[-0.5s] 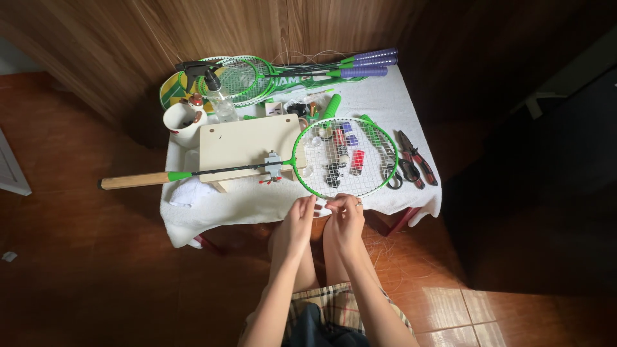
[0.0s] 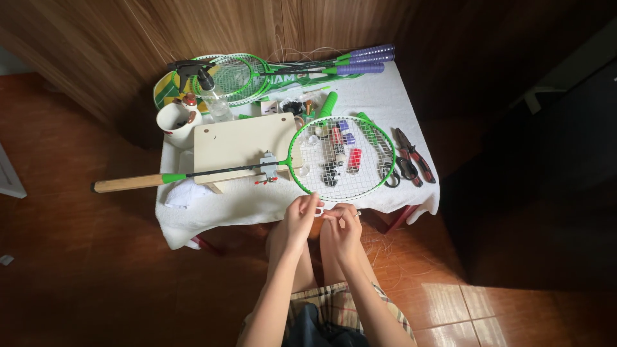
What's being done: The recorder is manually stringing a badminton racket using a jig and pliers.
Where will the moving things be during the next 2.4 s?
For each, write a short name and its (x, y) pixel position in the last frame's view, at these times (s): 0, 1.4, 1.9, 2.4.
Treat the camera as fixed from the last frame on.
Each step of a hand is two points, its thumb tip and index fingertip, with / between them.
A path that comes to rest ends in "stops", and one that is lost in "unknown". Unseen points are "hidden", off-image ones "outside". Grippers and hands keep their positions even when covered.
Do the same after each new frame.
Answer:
right hand: (327, 216)/(327, 214) (333, 208)/(332, 204) stops

